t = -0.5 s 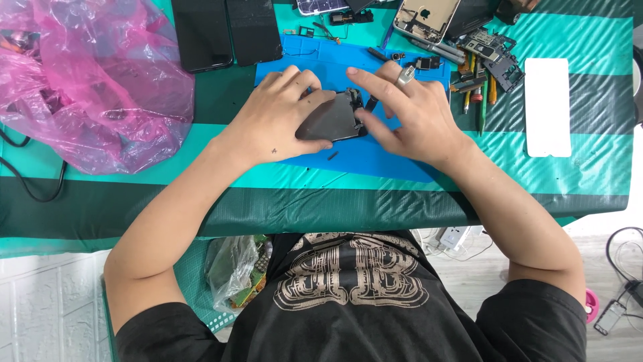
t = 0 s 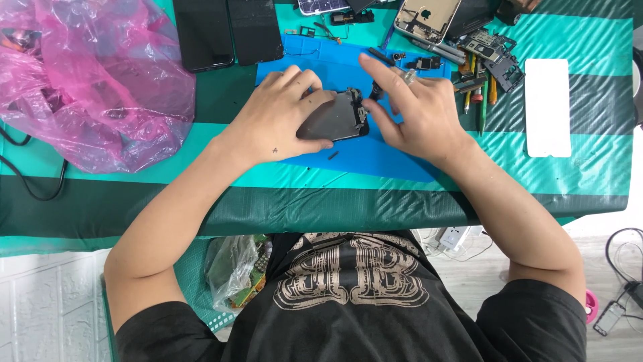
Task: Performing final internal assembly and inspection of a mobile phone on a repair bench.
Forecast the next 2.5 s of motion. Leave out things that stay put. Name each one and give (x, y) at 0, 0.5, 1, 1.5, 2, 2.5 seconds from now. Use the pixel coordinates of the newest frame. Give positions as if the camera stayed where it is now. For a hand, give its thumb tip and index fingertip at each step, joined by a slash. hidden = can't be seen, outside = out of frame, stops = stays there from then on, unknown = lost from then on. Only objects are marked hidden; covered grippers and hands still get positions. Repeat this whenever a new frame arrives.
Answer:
right hand: (365, 99)/(367, 62) (356, 106)/(364, 64) (383, 101)/(365, 64) (363, 104)/(360, 74) (367, 96)/(361, 71) (380, 110)/(351, 78)

